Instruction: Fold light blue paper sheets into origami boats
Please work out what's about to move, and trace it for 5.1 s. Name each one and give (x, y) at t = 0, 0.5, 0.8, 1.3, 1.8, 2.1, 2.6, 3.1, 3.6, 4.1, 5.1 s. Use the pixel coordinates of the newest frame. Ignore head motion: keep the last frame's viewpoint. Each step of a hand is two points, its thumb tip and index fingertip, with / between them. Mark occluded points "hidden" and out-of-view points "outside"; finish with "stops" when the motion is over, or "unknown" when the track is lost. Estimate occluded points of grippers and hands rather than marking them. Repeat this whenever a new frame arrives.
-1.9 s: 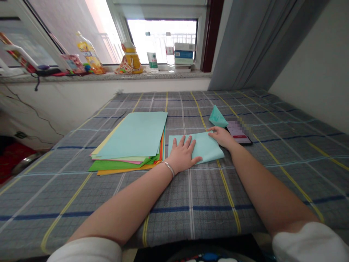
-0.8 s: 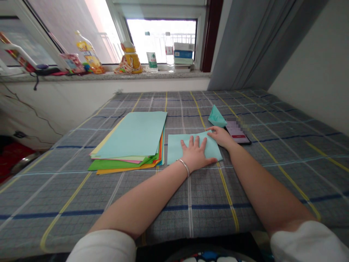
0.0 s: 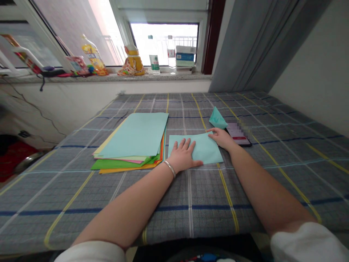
light blue folded paper sheet: (197, 148) (196, 149) (197, 147) (198, 144) (195, 141) (194, 139) (194, 137) (193, 137) (189, 136) (190, 136) (196, 138)
left hand: (204, 163)/(195, 142) (180, 165)/(183, 145) (184, 166)/(186, 147) (196, 162)/(198, 159) (192, 154)/(188, 155) (191, 147)/(189, 148) (195, 149)/(193, 149) (190, 146)/(189, 147) (184, 141)/(183, 143) (182, 142)/(182, 143) (195, 150)/(193, 151)
right hand: (208, 135)/(206, 133) (209, 135)/(207, 132) (211, 134)/(209, 131) (213, 131)/(213, 127) (203, 148)/(201, 146) (201, 149)/(199, 149) (198, 149)/(197, 150) (204, 147)/(201, 147) (213, 143)/(209, 143) (215, 143)/(212, 143) (197, 151)/(200, 153)

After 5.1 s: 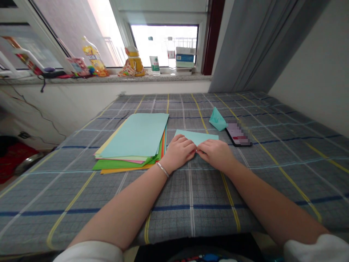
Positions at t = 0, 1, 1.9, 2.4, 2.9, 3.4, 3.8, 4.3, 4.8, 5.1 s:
light blue folded paper sheet: (196, 138) (197, 140) (201, 146) (202, 146) (202, 147) (196, 146) (196, 144) (197, 149) (199, 147) (199, 147)
left hand: (196, 150)/(193, 151) (181, 145)/(180, 146) (184, 152)/(184, 141) (185, 152)/(183, 142) (181, 146)/(183, 140) (186, 143)/(189, 137) (188, 143)/(184, 132) (189, 136)/(198, 145) (191, 140)/(192, 145) (189, 140)/(190, 135)
right hand: (198, 151)/(201, 153) (208, 148)/(206, 148) (211, 149)/(211, 143) (214, 149)/(221, 139) (218, 139)/(217, 140) (209, 141)/(206, 139) (206, 140)/(205, 142) (203, 141)/(204, 143) (205, 138)/(208, 140) (206, 138)/(209, 139)

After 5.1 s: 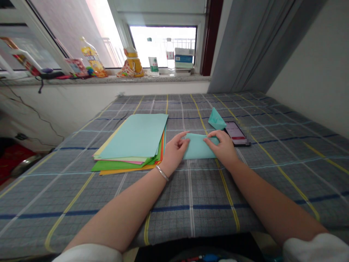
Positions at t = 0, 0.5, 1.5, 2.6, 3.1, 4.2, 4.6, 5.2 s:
left hand: (189, 140)/(189, 135) (188, 140)/(190, 134) (181, 136)/(184, 134) (187, 138)/(184, 132) (190, 141)/(187, 141) (189, 139)/(189, 139) (190, 140)/(191, 140) (178, 134)/(178, 133)
right hand: (206, 138)/(208, 140) (205, 139)/(207, 140) (206, 139)/(203, 135) (199, 140)/(194, 137) (206, 134)/(204, 135) (202, 138)/(199, 139) (200, 140)/(197, 140) (207, 135)/(204, 134)

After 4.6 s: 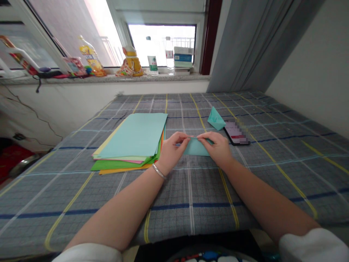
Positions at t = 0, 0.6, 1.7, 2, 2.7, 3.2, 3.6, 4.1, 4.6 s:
left hand: (189, 139)/(191, 139) (178, 133)/(177, 132) (178, 141)/(182, 141) (181, 144)/(184, 144) (192, 151)/(188, 141) (192, 152)/(187, 140) (191, 151)/(187, 140) (193, 156)/(190, 141) (191, 161)/(186, 141)
right hand: (199, 139)/(197, 139) (206, 134)/(203, 133) (205, 140)/(202, 140) (205, 140)/(202, 140) (204, 140)/(202, 140) (198, 148)/(194, 145) (191, 157)/(192, 152) (193, 160)/(196, 150) (200, 163)/(204, 150)

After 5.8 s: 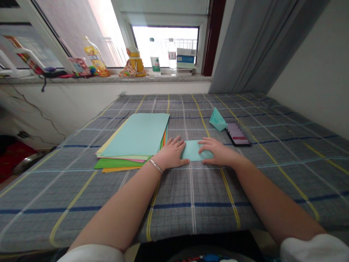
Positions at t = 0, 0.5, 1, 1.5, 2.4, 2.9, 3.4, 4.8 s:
light blue folded paper sheet: (193, 150) (195, 145) (196, 146) (196, 141) (193, 136) (195, 138) (196, 140) (193, 139)
left hand: (189, 162)/(187, 144) (191, 154)/(191, 151) (195, 148)/(193, 149) (191, 144)/(190, 148) (189, 140)/(187, 142) (194, 145)/(193, 147) (190, 143)/(188, 144) (183, 136)/(184, 139)
right hand: (204, 162)/(200, 154) (202, 151)/(200, 151) (199, 148)/(197, 149) (201, 147)/(199, 150) (201, 143)/(201, 141) (198, 145)/(197, 147) (204, 142)/(203, 144) (200, 150)/(199, 151)

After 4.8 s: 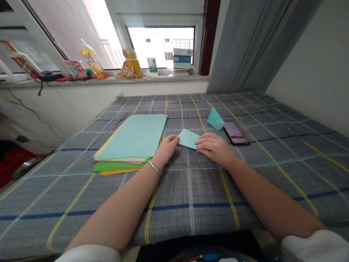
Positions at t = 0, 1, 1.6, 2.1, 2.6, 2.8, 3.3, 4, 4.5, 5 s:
light blue folded paper sheet: (190, 139) (201, 147) (201, 149) (196, 144) (189, 142) (188, 143) (192, 150) stops
left hand: (181, 137)/(182, 140) (184, 154)/(193, 154) (191, 157)/(193, 151) (181, 143)/(184, 128) (177, 141)/(174, 128) (177, 139)/(170, 124) (188, 151)/(187, 135) (185, 165)/(192, 144) (189, 161)/(193, 143) (190, 163)/(193, 148)
right hand: (198, 150)/(197, 151) (210, 141)/(204, 134) (209, 147)/(201, 132) (207, 150)/(204, 130) (201, 157)/(192, 157) (201, 159)/(195, 160) (205, 161)/(203, 162) (200, 152)/(206, 154) (201, 151)/(209, 153) (201, 152)/(209, 155)

